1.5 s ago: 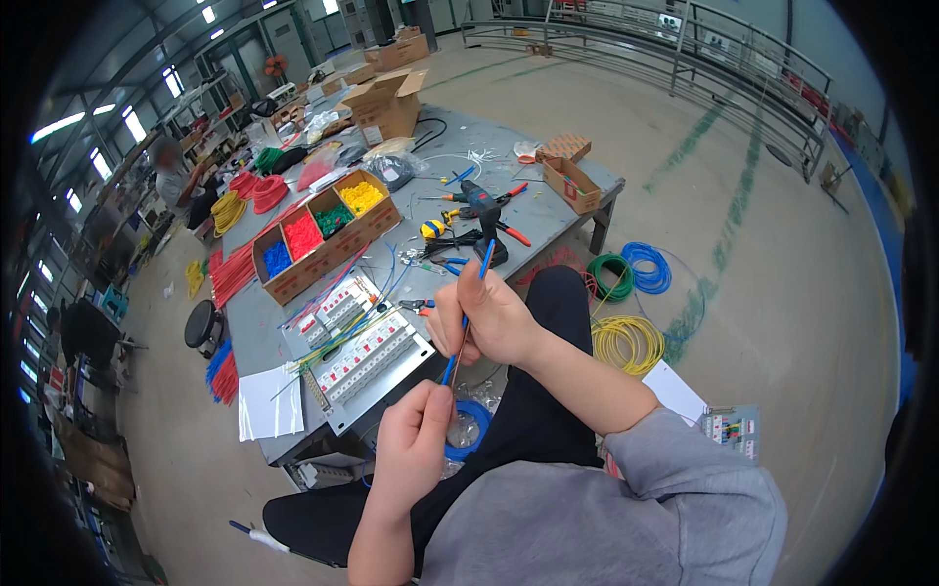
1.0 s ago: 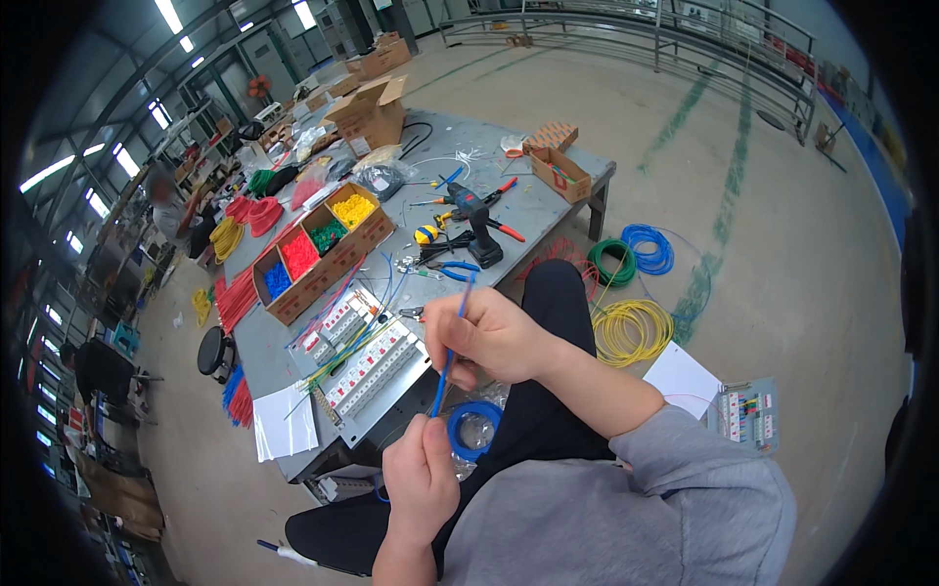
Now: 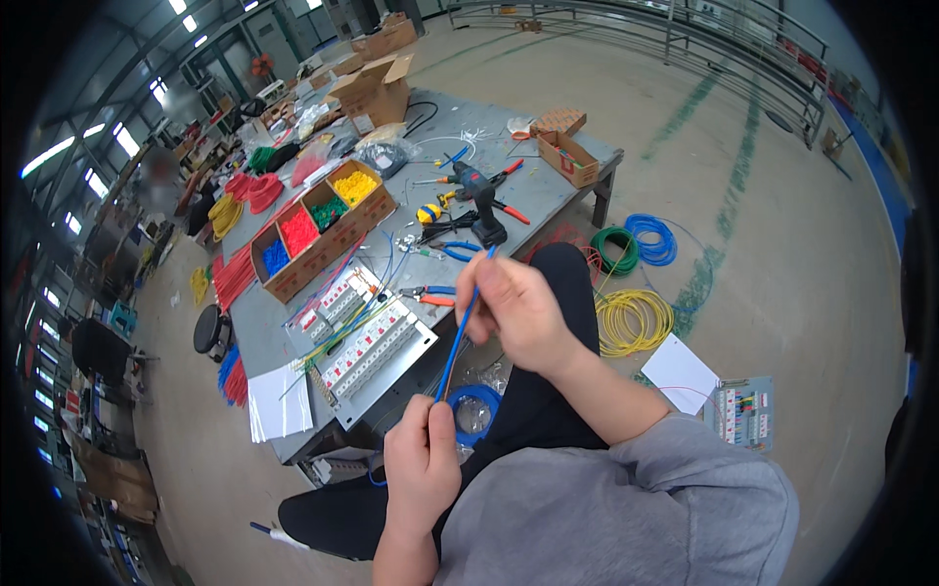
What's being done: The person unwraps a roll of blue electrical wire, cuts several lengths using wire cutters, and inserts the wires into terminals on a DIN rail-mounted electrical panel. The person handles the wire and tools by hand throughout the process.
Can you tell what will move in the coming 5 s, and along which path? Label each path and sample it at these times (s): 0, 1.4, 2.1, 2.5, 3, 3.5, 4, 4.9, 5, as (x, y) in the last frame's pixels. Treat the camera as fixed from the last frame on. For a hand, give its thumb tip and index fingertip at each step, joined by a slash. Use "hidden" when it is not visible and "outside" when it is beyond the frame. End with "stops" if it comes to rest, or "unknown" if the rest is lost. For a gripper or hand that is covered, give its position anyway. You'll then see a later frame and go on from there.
long blue wire: (445, 378) (450, 371) (421, 405) (347, 344) (347, 347) (339, 324) (351, 331) (356, 329) (358, 325)
left hand: (445, 404)/(447, 421) (437, 388)/(434, 383) (423, 390)/(423, 386) (322, 419)/(333, 420) (328, 386)/(338, 398) (318, 369)/(326, 376) (317, 397)/(324, 415) (328, 363)/(335, 367) (333, 359)/(339, 364)
right hand: (489, 262)/(464, 302) (588, 218)/(553, 223) (443, 377)/(417, 374) (386, 266)/(377, 262) (369, 306)/(364, 304) (365, 283)/(360, 281) (382, 281)/(377, 277) (387, 294)/(385, 292) (388, 291)/(384, 288)

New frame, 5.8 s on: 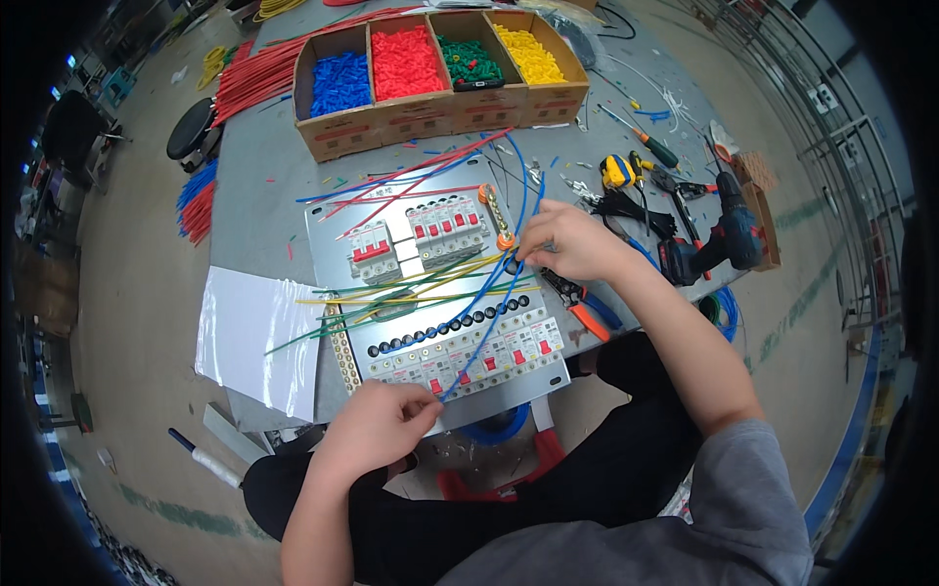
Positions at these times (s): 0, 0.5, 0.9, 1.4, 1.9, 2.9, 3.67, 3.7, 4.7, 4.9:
long blue wire: (490, 328) (484, 301) (482, 298) (486, 306) (489, 313) (522, 259) (499, 201) (506, 213) (562, 235) (550, 236)
blue-handled cutting pliers: (634, 246) (634, 246) (634, 246) (634, 246) (634, 246) (625, 242) (678, 255) (679, 265) (522, 401) (513, 402)
left hand: (436, 412)/(428, 411) (450, 353)/(444, 341) (457, 349)/(459, 335) (456, 355)/(454, 348) (452, 362)/(453, 352) (443, 359)/(443, 347) (410, 413)/(412, 397) (420, 416)/(422, 400) (485, 409)/(478, 402) (475, 401)/(471, 400)
right hand: (535, 265)/(527, 259) (528, 252)/(519, 246) (527, 254)/(520, 249) (529, 259)/(520, 254) (528, 263)/(520, 257) (603, 204)/(599, 207) (667, 246)/(650, 269) (656, 262)/(636, 285) (514, 411)/(515, 360) (510, 410)/(519, 371)

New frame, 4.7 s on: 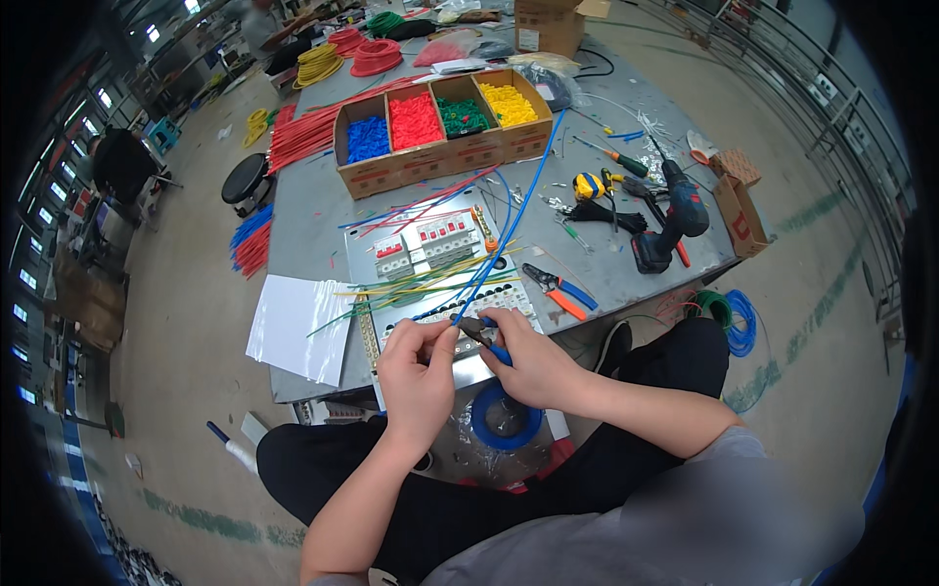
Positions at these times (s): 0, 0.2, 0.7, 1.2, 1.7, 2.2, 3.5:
long blue wire: (516, 223) (512, 227) (496, 254) stops
blue-handled cutting pliers: (487, 338) (483, 342) (476, 338) (590, 243) (603, 248) stops
short blue wire piece: hidden hidden (391, 324) (394, 328) (417, 337) (461, 378) (469, 364)
left hand: (452, 331)/(449, 329) (449, 332)/(449, 336) (388, 340)/(392, 346) (384, 347)/(389, 351) (405, 354)/(407, 357) (448, 392)/(448, 394) (459, 377)/(459, 374)
right hand: (488, 356)/(488, 315) (485, 357)/(494, 328) (477, 351)/(495, 358) (593, 258)/(603, 237) (602, 293)/(609, 293) (618, 306)/(623, 304) (479, 352)/(465, 358)

